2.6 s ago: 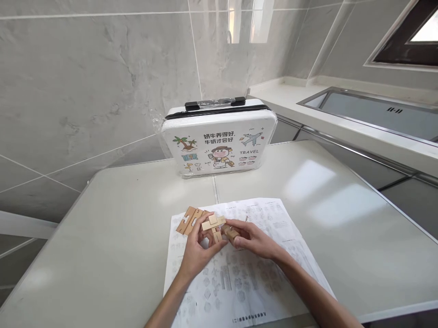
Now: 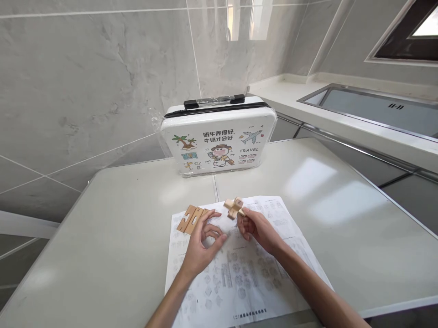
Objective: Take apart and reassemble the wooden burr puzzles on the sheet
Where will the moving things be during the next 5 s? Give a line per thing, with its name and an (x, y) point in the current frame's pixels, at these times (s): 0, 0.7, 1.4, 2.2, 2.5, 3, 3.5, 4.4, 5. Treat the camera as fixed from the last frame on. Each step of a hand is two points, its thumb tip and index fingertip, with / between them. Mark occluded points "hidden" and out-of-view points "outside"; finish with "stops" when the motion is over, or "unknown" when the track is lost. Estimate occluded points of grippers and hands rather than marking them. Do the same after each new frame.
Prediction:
light wooden block burr puzzle: (234, 208) (265, 194) stops
brown flat-slat wooden cross puzzle: (192, 219) (192, 219) (192, 219) (200, 221) (218, 226) (220, 229) (221, 230) (220, 222) (223, 222)
left hand: (225, 234)/(216, 212) (223, 231)/(227, 232) (220, 231)/(224, 231) (207, 222)/(195, 208) (222, 230)/(209, 211) (214, 225)/(213, 226) (220, 229)/(214, 232) (214, 226)/(221, 212) (216, 230)/(218, 212)
right hand: (242, 207)/(242, 227) (264, 196)/(262, 200) (266, 196)/(267, 198) (250, 203)/(253, 208) (240, 211)/(243, 217) (227, 238)/(226, 227) (228, 246)/(231, 233) (227, 228)/(232, 235) (227, 229)/(227, 231)

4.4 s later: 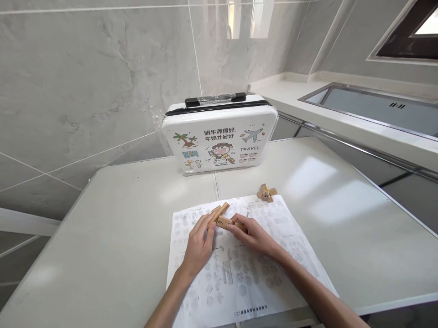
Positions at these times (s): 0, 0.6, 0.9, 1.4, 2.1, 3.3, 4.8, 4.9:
brown notched wooden slat: (214, 211) (214, 211) (214, 211) (214, 211) (214, 211) (208, 219) (198, 234) (199, 237)
left hand: (215, 223)/(222, 210) (217, 228)/(219, 209) (209, 224)/(211, 210) (213, 226)/(218, 213) (220, 233)/(226, 219) (213, 224)/(208, 211) (190, 215)/(195, 223) (189, 217)/(196, 228)
right hand: (228, 225)/(232, 233) (228, 227)/(228, 228) (230, 231)/(228, 236) (230, 231)/(240, 243) (226, 232)/(239, 243) (230, 225)/(238, 238) (229, 228)/(235, 237) (228, 231)/(231, 239)

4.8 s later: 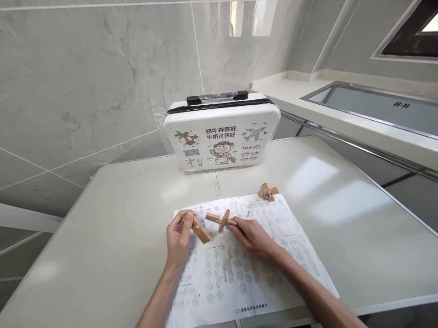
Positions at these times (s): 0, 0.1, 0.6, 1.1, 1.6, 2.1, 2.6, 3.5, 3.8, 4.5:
brown flat-slat wooden cross puzzle: (223, 220) (222, 224) (211, 242) (208, 245) (209, 245) (213, 245) (220, 225) (219, 223) (223, 217) (246, 192)
brown notched wooden slat: (200, 231) (200, 234) (206, 250) (207, 250) (208, 249) (212, 249) hidden hidden hidden hidden
left hand: (191, 213)/(196, 221) (190, 215)/(197, 226) (204, 228)/(208, 239) (211, 223)/(213, 236) (214, 225)/(213, 237) (220, 226)/(220, 234) (223, 247)/(218, 209) (220, 238)/(213, 208) (217, 229)/(210, 203) (210, 215)/(208, 210)
right hand: (230, 226)/(236, 236) (229, 229)/(232, 237) (220, 240)/(224, 246) (221, 242)/(221, 246) (221, 242)/(221, 246) (221, 242)/(224, 248) (227, 230)/(234, 241) (230, 224)/(234, 240) (234, 217)/(231, 232) (253, 197)/(247, 206)

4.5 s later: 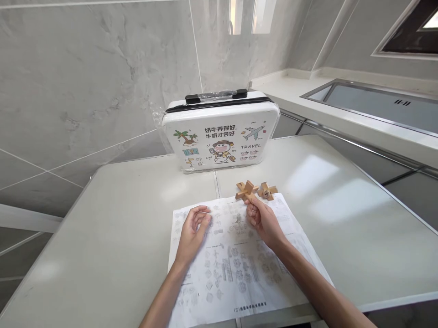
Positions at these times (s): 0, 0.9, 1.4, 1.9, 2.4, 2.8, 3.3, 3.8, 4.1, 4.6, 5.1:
left hand: (209, 215)/(207, 210) (212, 216)/(211, 213) (213, 216)/(212, 213) (214, 217)/(212, 214) (214, 217)/(213, 214) (214, 217)/(213, 214) (212, 216)/(211, 213) (212, 216)/(213, 220) (213, 217)/(213, 223) stops
right hand: (252, 196)/(246, 205) (255, 194)/(258, 200) (251, 196)/(252, 205) (243, 204)/(248, 213) (243, 203)/(248, 213) (243, 204)/(249, 213) (244, 203)/(250, 211) (252, 199)/(256, 203) (261, 193)/(262, 197) (266, 190)/(265, 197) (265, 190)/(262, 197)

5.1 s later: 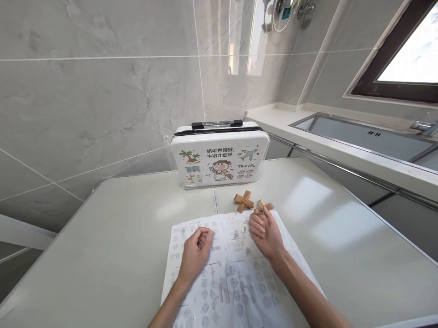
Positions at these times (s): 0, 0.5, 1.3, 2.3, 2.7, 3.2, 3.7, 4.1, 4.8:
light wooden block burr puzzle: (263, 209) (245, 214) (223, 241) (222, 232) (224, 230) (223, 232) (223, 229) (224, 230) (220, 230)
left hand: (215, 231)/(213, 241) (219, 235)/(219, 240) (225, 251)/(232, 238) (229, 244)/(224, 223) (230, 246)/(221, 220) (229, 247)/(226, 231) (221, 236)/(221, 230) (220, 234)/(221, 233) (213, 231)/(208, 238)
right hand: (262, 206)/(260, 213) (240, 222)/(235, 236) (221, 254)/(229, 266) (226, 238)/(225, 236) (228, 236)/(227, 234) (231, 232)/(229, 229) (231, 229)/(229, 228) (229, 232)/(228, 232) (232, 232)/(234, 232)

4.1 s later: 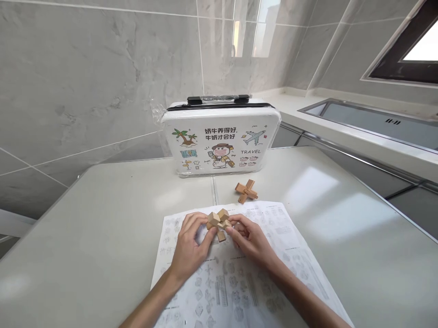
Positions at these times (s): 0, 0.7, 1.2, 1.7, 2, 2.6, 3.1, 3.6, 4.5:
light wooden block burr puzzle: (220, 223) (215, 223) (217, 226) (219, 233) (213, 234) (181, 214) (173, 217) stops
left hand: (215, 227)/(217, 226) (208, 224)/(202, 231) (207, 232)/(202, 240) (222, 250)/(226, 222) (218, 236)/(223, 224) (187, 213)/(187, 209) (210, 230)/(213, 226) (221, 244)/(221, 250) (221, 245)/(222, 248)
right hand: (227, 225)/(225, 225) (230, 225)/(232, 225) (233, 229)/(238, 233) (228, 235)/(229, 237) (224, 234)/(223, 237) (228, 232)/(226, 238) (228, 231)/(226, 237) (228, 230)/(226, 235) (249, 206)/(250, 191)

